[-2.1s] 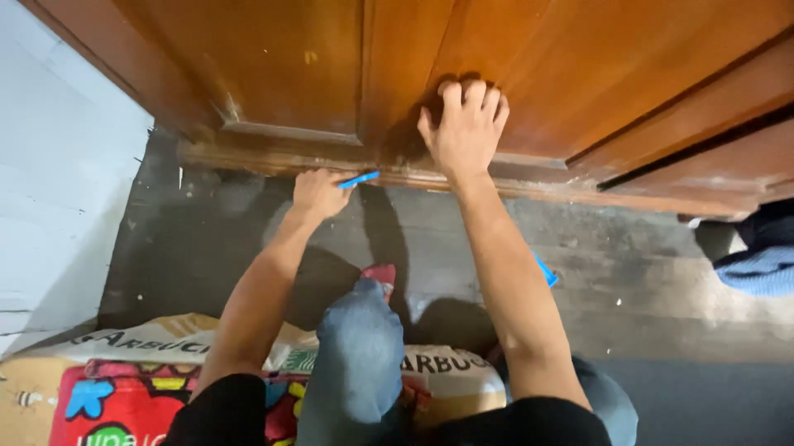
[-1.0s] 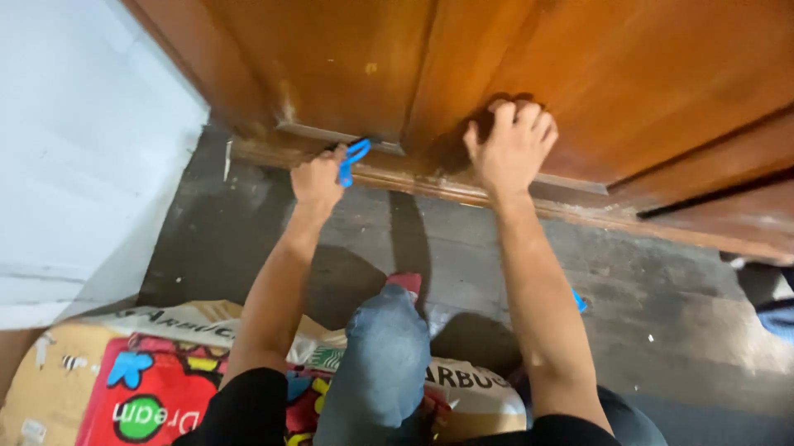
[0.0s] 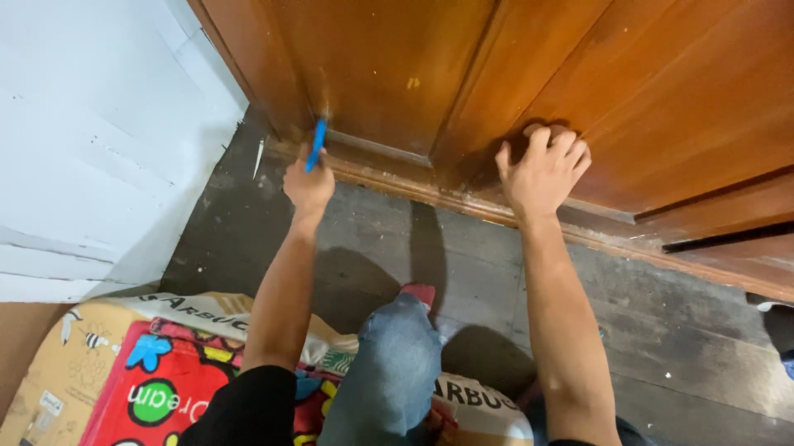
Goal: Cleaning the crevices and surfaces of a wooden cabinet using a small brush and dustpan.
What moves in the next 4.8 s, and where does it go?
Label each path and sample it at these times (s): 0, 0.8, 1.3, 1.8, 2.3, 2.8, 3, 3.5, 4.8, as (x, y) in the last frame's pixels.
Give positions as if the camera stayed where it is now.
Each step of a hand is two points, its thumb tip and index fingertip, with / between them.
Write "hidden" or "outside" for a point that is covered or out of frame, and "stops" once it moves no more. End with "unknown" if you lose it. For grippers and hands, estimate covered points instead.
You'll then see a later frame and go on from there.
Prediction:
small blue hand brush: (318, 140) (327, 145) (323, 152) (300, 141) (316, 133) (296, 142) (266, 126) (287, 141) (310, 178)
left hand: (318, 150)/(314, 154) (322, 158)/(317, 169) (324, 161)/(314, 160) (307, 153)/(302, 157) (310, 148)/(303, 159) (310, 150)/(312, 160) (280, 128)/(285, 135) (299, 144)/(303, 148) (316, 184)/(313, 188)
right hand: (509, 148)/(542, 134) (504, 149)/(534, 136) (485, 143)/(519, 132) (489, 136)/(519, 118) stops

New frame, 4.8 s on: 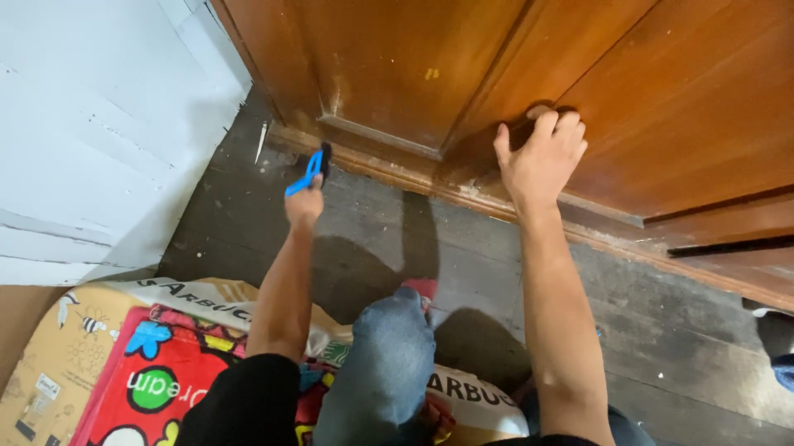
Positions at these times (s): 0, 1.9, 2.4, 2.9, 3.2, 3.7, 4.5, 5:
small blue hand brush: (314, 167) (381, 200) (332, 189) (314, 190) (272, 165) (260, 188) (246, 168) (310, 183)
left hand: (320, 174)/(316, 178) (366, 210)/(375, 200) (343, 197)/(345, 199) (321, 193)/(321, 202) (270, 166)/(282, 170) (264, 180)/(277, 189) (257, 187)/(237, 172) (311, 206)/(305, 193)
right hand: (502, 134)/(533, 121) (499, 129)/(534, 126) (496, 127)/(528, 121) (497, 128)/(532, 125) (499, 124)/(534, 129) (493, 119)/(532, 129) (514, 132)/(564, 131) (497, 120)/(536, 132)

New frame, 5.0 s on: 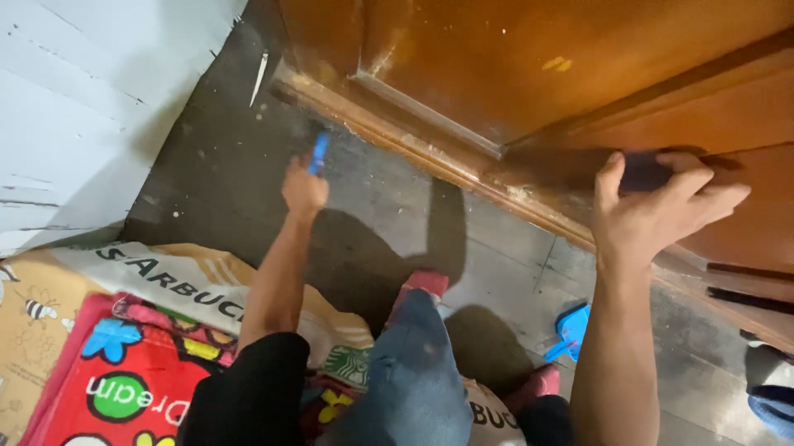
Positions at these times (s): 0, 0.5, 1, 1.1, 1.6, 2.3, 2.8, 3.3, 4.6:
small blue hand brush: (319, 150) (378, 176) (181, 174) (199, 183) (302, 164) (266, 162) (343, 187) (297, 210) (306, 182)
left hand: (317, 179)/(311, 161) (361, 194)/(358, 195) (196, 194)/(177, 176) (211, 203)/(196, 188) (297, 187)/(290, 186) (262, 179)/(251, 181) (338, 212)/(334, 217) (301, 235)/(295, 233) (295, 212)/(292, 209)
right hand: (619, 151)/(672, 180) (617, 151)/(664, 177) (615, 154)/(663, 176) (616, 151)/(661, 172) (611, 157)/(682, 176) (611, 157)/(660, 182) (609, 164)/(655, 178) (607, 167)/(652, 181) (603, 158)/(648, 173)

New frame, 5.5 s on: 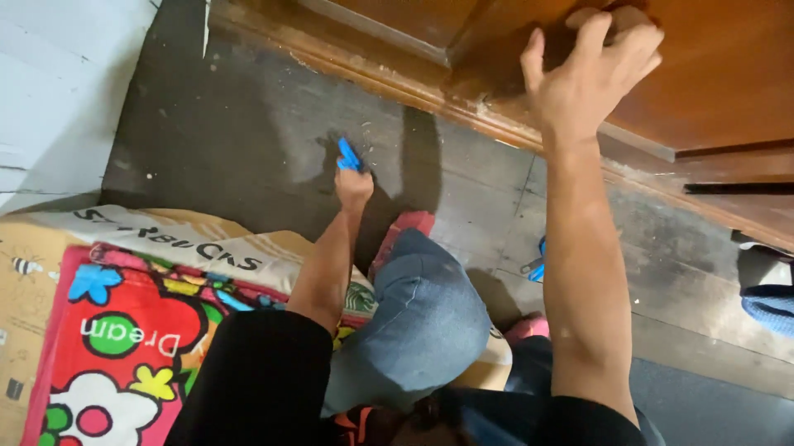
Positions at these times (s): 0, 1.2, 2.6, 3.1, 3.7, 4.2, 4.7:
small blue hand brush: (349, 156) (393, 153) (309, 130) (288, 152) (368, 134) (393, 136) (419, 151)
brown wooden panelled cabinet door: (707, 81) (707, 81) (707, 81) (707, 81) (707, 81) (663, 121) (649, 141)
left hand: (360, 176)/(352, 172) (373, 155)/(392, 147) (312, 147)/(302, 149) (288, 175)/(288, 173) (373, 152)/(369, 148) (384, 151)/(375, 149) (405, 163)/(393, 171)
right hand: (538, 29)/(581, 32) (538, 23)/(580, 28) (541, 38)/(587, 38) (537, 24)/(574, 27) (541, 59)/(572, 49) (518, 134)/(530, 123) (525, 163)/(533, 151)

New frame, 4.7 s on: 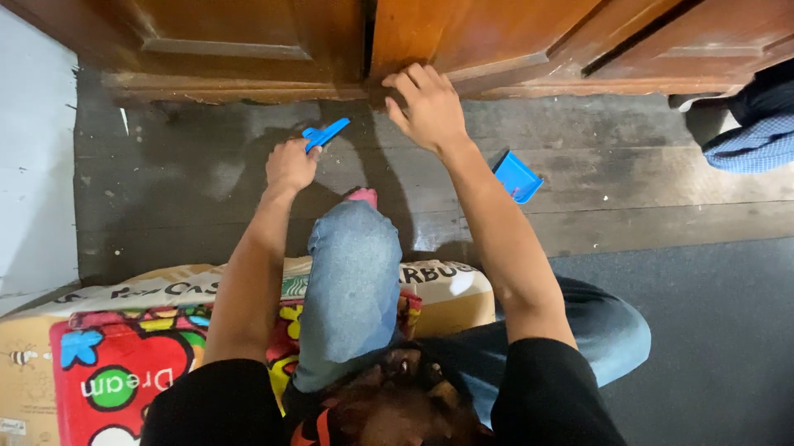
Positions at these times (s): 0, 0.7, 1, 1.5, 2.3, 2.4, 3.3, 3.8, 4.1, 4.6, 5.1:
small blue hand brush: (325, 134) (355, 141) (372, 141) (406, 138) (546, 186) (553, 188) stops
brown wooden panelled cabinet door: (484, 37) (443, 28) stops
left hand: (316, 149)/(311, 160) (340, 150)/(342, 146) (356, 147)/(360, 142) (365, 151)/(368, 137) (527, 156)/(533, 148) (536, 165)/(539, 146) (522, 168)/(528, 163) (531, 179)/(526, 175) (521, 175)/(520, 168) (518, 170)/(511, 169) (530, 181)/(524, 178)
right hand: (390, 97)/(390, 84) (378, 141)/(375, 115) (376, 145)/(379, 137) (416, 142)/(419, 146) (559, 188)/(554, 194) (565, 191)/(560, 195) (576, 193)/(569, 196) stops

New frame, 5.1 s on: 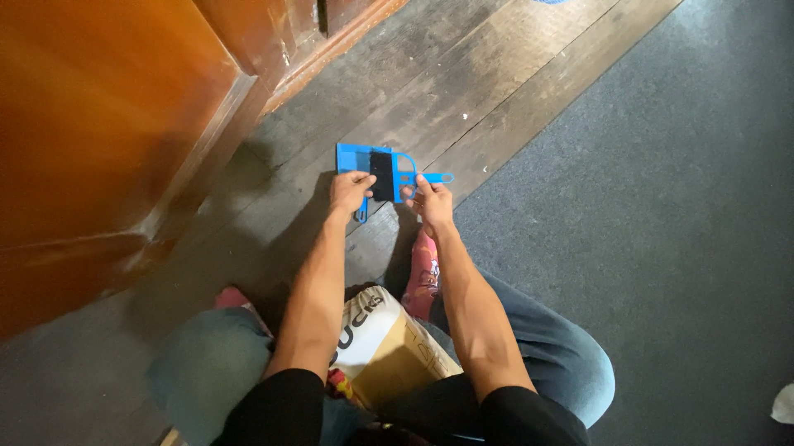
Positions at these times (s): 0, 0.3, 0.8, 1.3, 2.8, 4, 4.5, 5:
small blue hand brush: (399, 177) (410, 173) (409, 146) (390, 149) (379, 161) (361, 174) (356, 184) (355, 228)
small blue dustpan: (360, 167) (360, 167) (362, 176) (366, 173) (350, 180) (354, 181) stops
left hand: (375, 178)/(370, 174) (363, 177)/(356, 177) (368, 212)/(352, 196) (351, 215)/(350, 201) (341, 207)/(337, 204) (326, 197)/(325, 189) (326, 208)/(328, 208) (350, 155)/(340, 174)
right hand: (418, 174)/(416, 178) (424, 173)/(425, 175) (417, 153)/(416, 147) (400, 161)/(390, 148) (395, 152)/(390, 150) (366, 190)/(353, 173) (356, 213)/(342, 194) (449, 84)/(448, 66)

